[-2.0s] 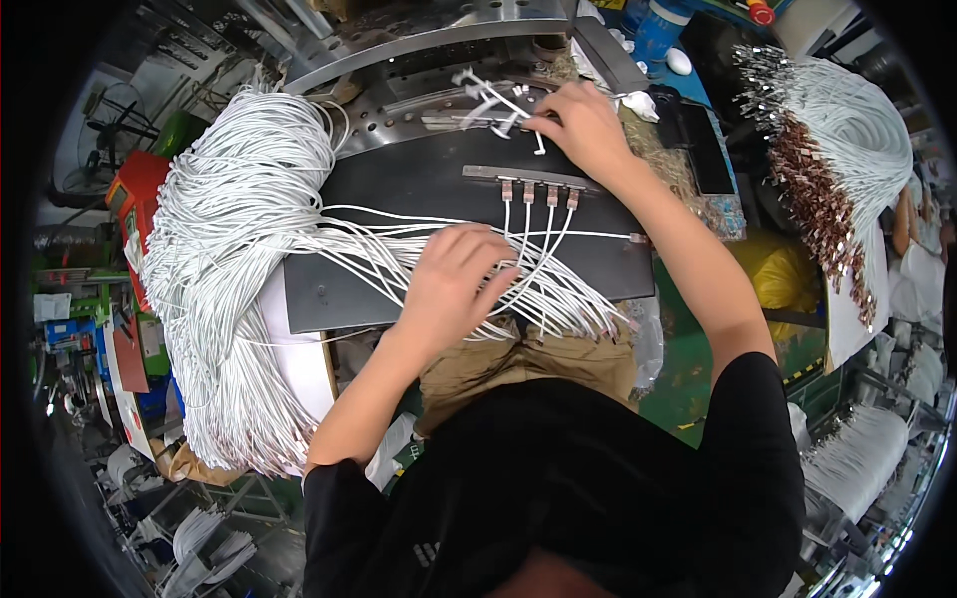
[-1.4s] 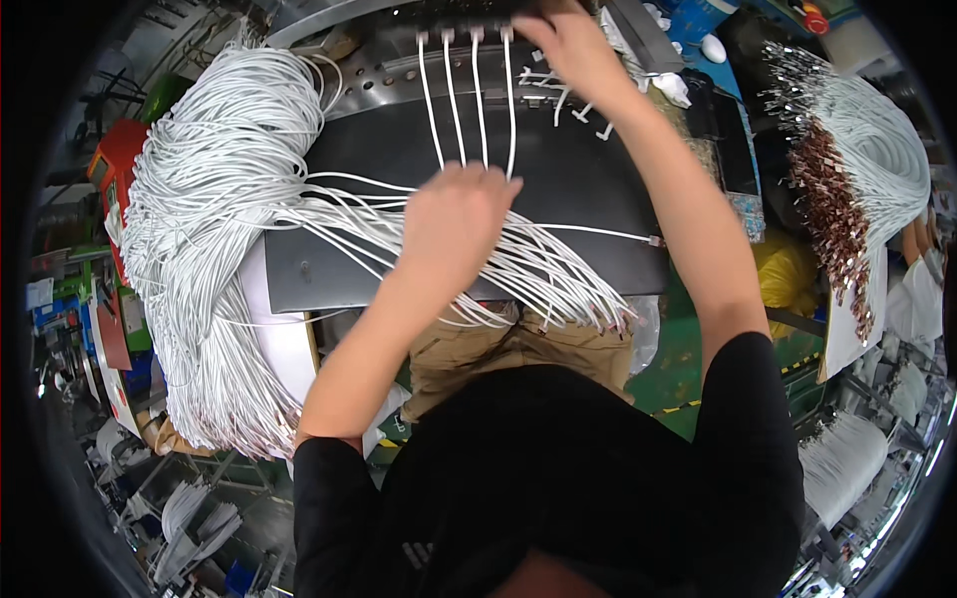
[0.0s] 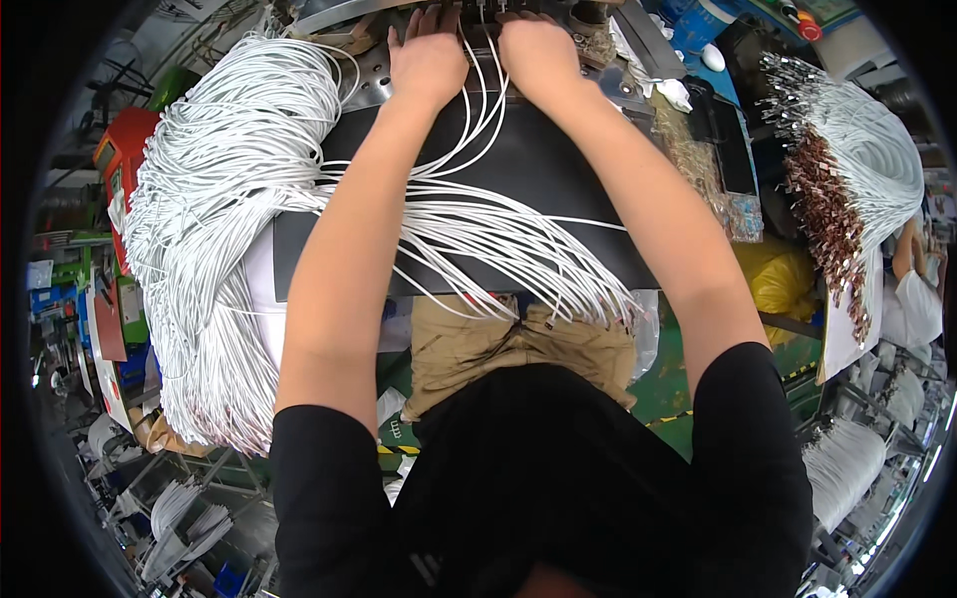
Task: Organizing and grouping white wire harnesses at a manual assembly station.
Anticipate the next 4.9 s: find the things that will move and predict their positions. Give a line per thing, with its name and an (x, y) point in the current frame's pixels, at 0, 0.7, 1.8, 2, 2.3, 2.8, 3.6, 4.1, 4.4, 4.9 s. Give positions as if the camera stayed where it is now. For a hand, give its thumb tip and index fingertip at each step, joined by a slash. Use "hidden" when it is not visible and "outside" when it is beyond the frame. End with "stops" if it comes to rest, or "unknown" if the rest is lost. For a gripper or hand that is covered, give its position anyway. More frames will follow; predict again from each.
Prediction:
white plastic molding runner: (563, 106) (563, 106) (563, 106) (563, 106) (582, 174) hidden hidden hidden hidden hidden
loose bundle of white cables: (501, 239) (501, 239) (501, 239) (501, 239) (532, 227) (485, 183) (489, 184) (492, 173) (515, 184) (535, 227)
left hand: (461, 28)/outside (362, 301)/(380, 310) (361, 321)/(359, 306) (378, 255)/(406, 207) (493, 200)/(515, 176) (607, 205)/(609, 195) (470, 175)/(456, 175) (467, 144)/(453, 147) (518, 152)/(486, 164) (557, 215)/(568, 221)
right hand: (506, 32)/(509, 26) (608, 313)/(614, 301) (680, 265)/(670, 284) (626, 176)/(618, 169) (642, 189)/(628, 188) (675, 255)/(682, 235) (613, 131)/(596, 102) (609, 152)/(598, 127) (626, 153)/(618, 134) (561, 156)/(543, 140)

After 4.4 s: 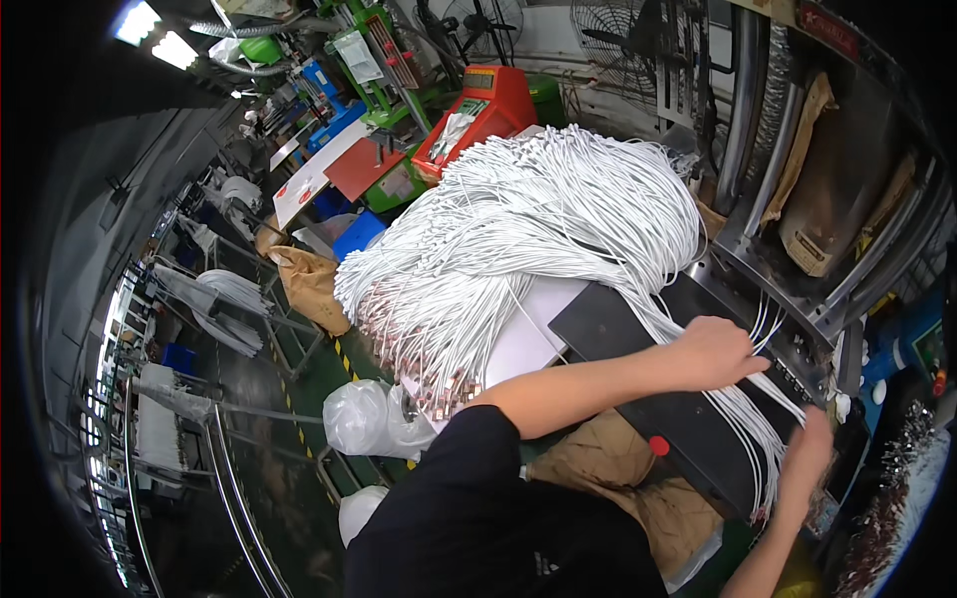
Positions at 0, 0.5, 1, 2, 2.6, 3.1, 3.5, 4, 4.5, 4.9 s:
metal connector jig bar: hidden hidden hidden hidden hidden hidden hidden hidden (783, 264) (778, 287)
metal connector jig bar: (791, 371) (791, 371) (791, 371) (774, 380) (779, 390) (781, 391) (786, 390) (785, 391) (773, 390) (773, 390)
loose bundle of white cables: (733, 396) (691, 422) stops
group of four white cables: (764, 323) (764, 323) (764, 323) (764, 323) (764, 323) (764, 323) (764, 323) (764, 323) (764, 323) (758, 304)
group of four white cables: hidden (671, 440) (740, 396) (741, 411) (744, 413) (744, 416) (744, 412) (738, 415) (740, 429) (740, 429)
left hand: (755, 380)/(732, 373) (740, 431)/(738, 441) (763, 371)/(761, 378) (758, 400)/(749, 408) (751, 400)/(742, 406) (754, 395)/(743, 402) (749, 387)/(737, 394) (743, 397)/(731, 400) (759, 319)/(747, 320) (755, 318)/(746, 329)
right hand: (795, 423)/(799, 409) (769, 399)/(764, 383) (793, 403)/(803, 382) (768, 404)/(770, 392) (762, 414)/(769, 403) (764, 414)/(771, 403) (768, 413)/(772, 405) (764, 421)/(770, 409) (794, 362)/(801, 354) (814, 256)/(812, 252)

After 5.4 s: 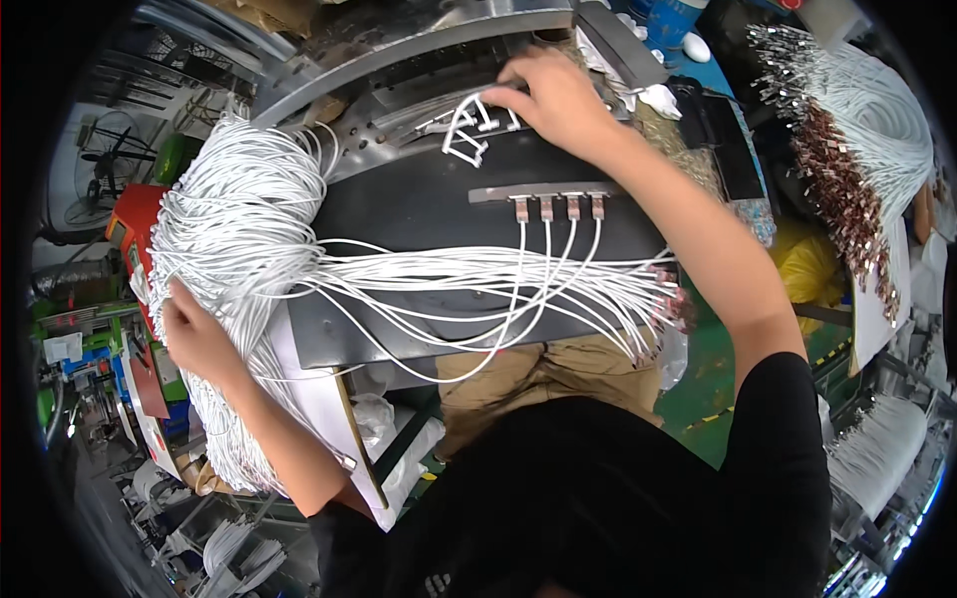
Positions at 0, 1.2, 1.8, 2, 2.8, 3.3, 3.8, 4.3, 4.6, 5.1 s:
metal connector jig bar: (456, 114) (521, 121) stops
white plastic molding runner: (476, 126) (526, 151) stops
group of four white cables: (553, 262) (443, 165) (446, 136) (442, 138) (449, 168) (450, 168) (449, 174) (445, 138) (442, 138) (439, 151)
left hand: (190, 283)/(205, 304) (453, 76)/(454, 84) (412, 88)/(408, 55) (411, 87)/(403, 55) (425, 67)/(418, 40) (430, 72)/(426, 44) (426, 61)/(422, 41) (415, 86)/(409, 52) (411, 87)/(404, 53) (433, 233)/(437, 242)
right hand: (488, 92)/(491, 70) (475, 24)/(473, 15) (439, 90)/(448, 43) (439, 75)/(443, 38) outside outside outside (438, 63)/(441, 39) (433, 82)/(434, 55) (637, 112)/(624, 84)

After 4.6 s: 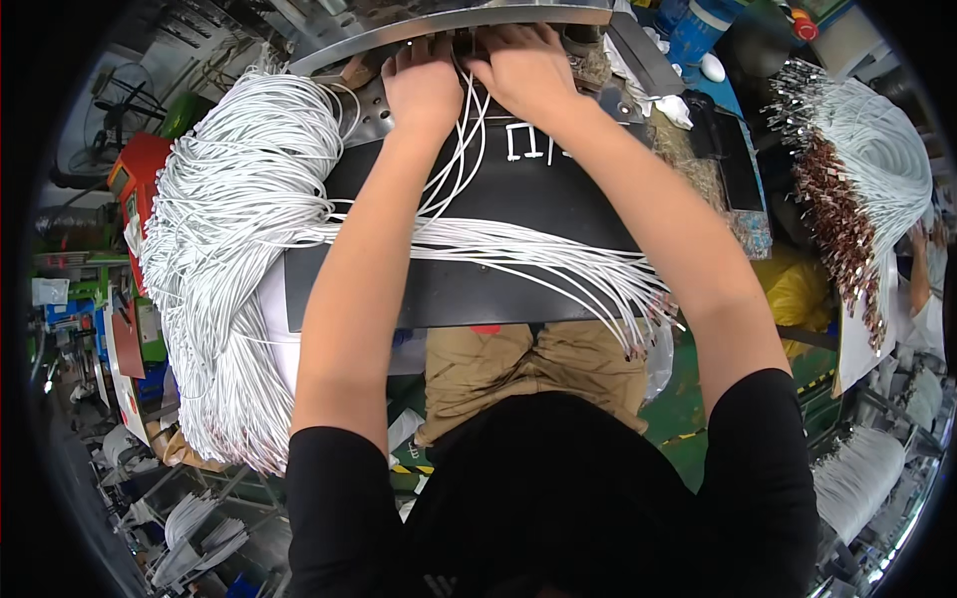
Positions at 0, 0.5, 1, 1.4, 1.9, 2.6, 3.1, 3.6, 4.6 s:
white plastic molding runner: (541, 141) (541, 141) (541, 141) (541, 141) (541, 141) (599, 178) hidden hidden hidden
loose bundle of white cables: (511, 245) (511, 245) (511, 245) (511, 245) (511, 245) (561, 229) (506, 207) (491, 224) (520, 220)
left hand: (448, 65)/(446, 32) (454, 200)/(455, 210) (382, 329)/(393, 329) (364, 327)/(377, 322) (416, 338)/(433, 343) (555, 252)/(571, 207) (377, 197)/(380, 180) (567, 218)/(554, 192) (495, 188)/(483, 196)
right hand: (472, 62)/(477, 38) (663, 116)/(653, 90) (612, 334)/(608, 323) (600, 339)/(599, 327) (613, 335)/(615, 332) (647, 205)/(623, 203) (643, 340)/(643, 342) (642, 237)/(659, 191) (621, 176)/(614, 152)

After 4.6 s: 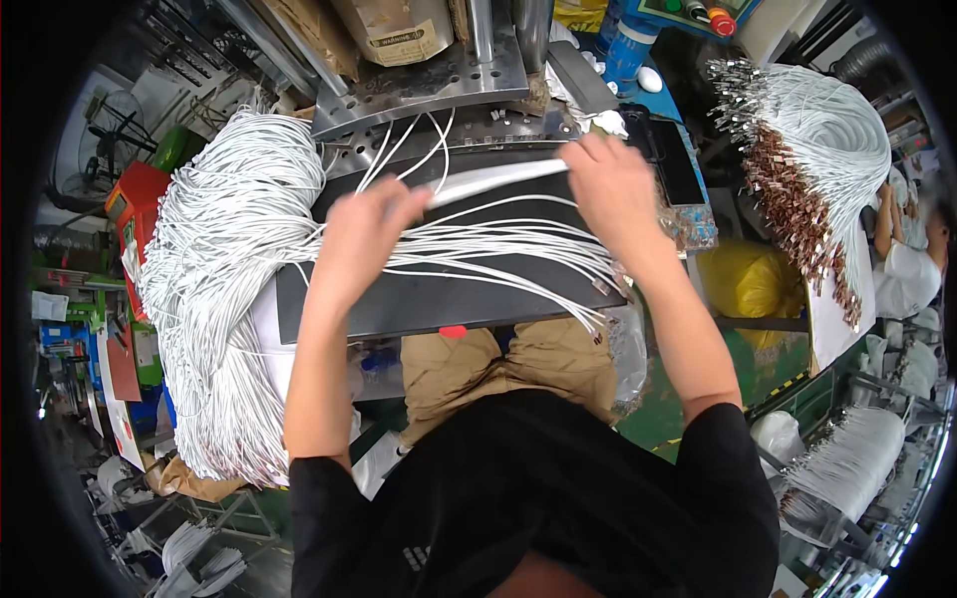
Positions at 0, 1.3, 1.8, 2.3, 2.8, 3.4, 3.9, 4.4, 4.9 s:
metal connector jig bar: (511, 145) (511, 145) (496, 144) (489, 158) (492, 161) (497, 165) (507, 164) (512, 167) (504, 186)
loose bundle of white cables: (478, 236) (494, 271) stops
group of four white cables: hidden (507, 239) (467, 215) (485, 228) (488, 233) (484, 233) (487, 228) (488, 233) (489, 250)
left hand: (449, 207)/(441, 216) (520, 245)/(533, 251) (474, 163)/(487, 163) (509, 201)/(505, 207) (511, 200)/(513, 206) (510, 203)/(517, 216) (496, 191)/(503, 201) (488, 192)/(490, 206) (492, 208)/(487, 228)
right hand: (558, 187)/(550, 167) (510, 187)/(493, 185) (526, 176)/(523, 156) (529, 173)/(523, 174) (521, 177)/(516, 165) (529, 186)/(520, 174) (525, 191)/(523, 175) (523, 201)/(526, 181) (524, 210)/(527, 190)

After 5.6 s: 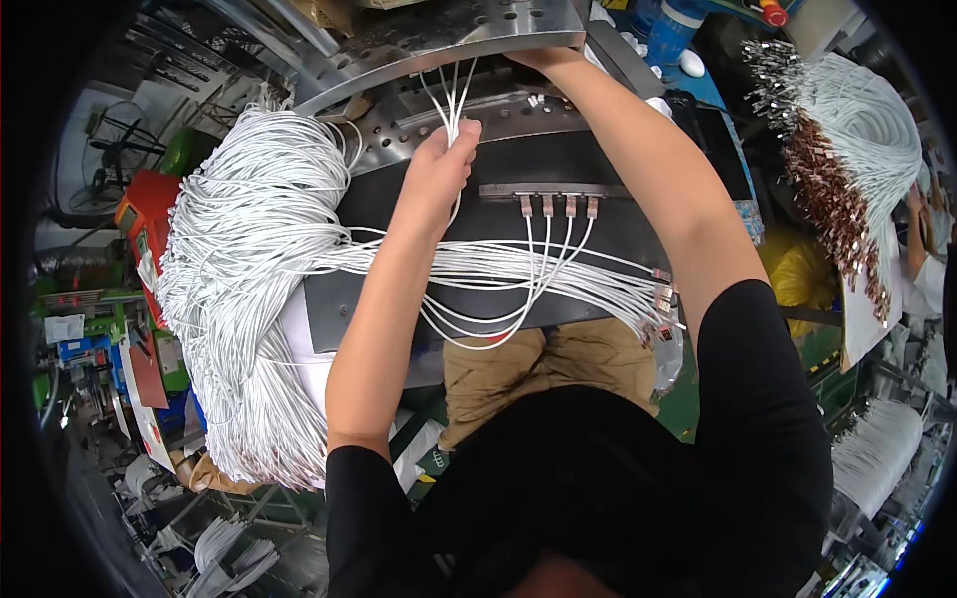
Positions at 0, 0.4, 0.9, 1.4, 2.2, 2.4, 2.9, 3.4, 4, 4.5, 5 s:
metal connector jig bar: hidden (469, 104) (539, 148) (539, 148) (539, 148) (539, 148) (539, 148) (539, 148) (539, 148) hidden hidden
white plastic molding runner: hidden (484, 91) (553, 154) stops
group of four white cables: (452, 112) (201, 243) hidden hidden hidden hidden hidden hidden hidden hidden hidden
group of four white cables: (553, 251) (553, 251) (557, 219) (491, 75) (501, 91) (484, 122) (493, 132) (496, 118) (490, 128) stops
left hand: (479, 119)/(488, 129) (176, 225)/(180, 241) (571, 260)/(571, 242) (522, 98)/(501, 112) (524, 97)/(509, 106) (447, 87)/(437, 75) (464, 78)/(460, 50) (460, 74)/(456, 44) (405, 330)/(422, 336) (426, 329)/(439, 332) (448, 328)/(467, 332)
right hand: (491, 18)/(498, 14) (505, 57)/(509, 49) (610, 184)/(606, 171) (517, 7)/(519, 8) (519, 11)/(521, 6) (480, 63)/(484, 35) (470, 70)/(478, 38) (509, 75)/(510, 58) (630, 327)/(630, 324) (665, 322)/(657, 325) (624, 326)/(616, 334)

